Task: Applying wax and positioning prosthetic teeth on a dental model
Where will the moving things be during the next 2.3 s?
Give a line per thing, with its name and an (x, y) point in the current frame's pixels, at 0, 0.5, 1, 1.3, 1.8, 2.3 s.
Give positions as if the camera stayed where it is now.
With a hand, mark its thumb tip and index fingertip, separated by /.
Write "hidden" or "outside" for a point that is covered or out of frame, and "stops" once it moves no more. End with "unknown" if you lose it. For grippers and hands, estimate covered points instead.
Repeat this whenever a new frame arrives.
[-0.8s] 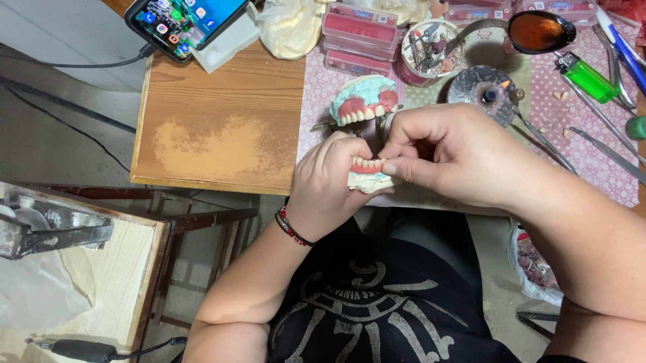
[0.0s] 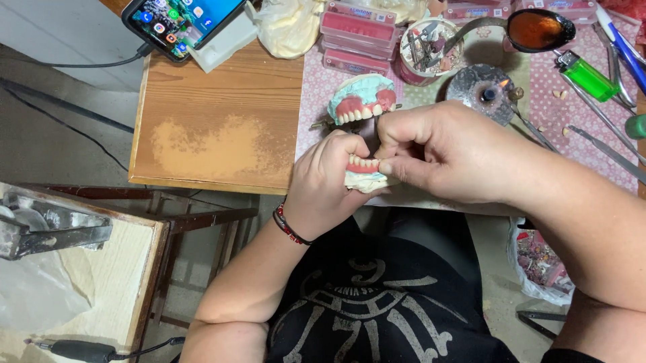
hinged dental model with wax dentures: (364, 135) (364, 135) (363, 134) (364, 134) (367, 137) (369, 148)
left hand: (391, 183)/(362, 155) (389, 183)/(362, 153) (387, 181)/(361, 154) (392, 187)/(362, 150) (341, 95)/(375, 68) (354, 128)/(386, 96)
right hand: (388, 169)/(397, 173) (382, 170)/(389, 169) (378, 169)/(382, 167) (381, 169)/(378, 166) (378, 200)/(413, 95) (381, 203)/(400, 105)

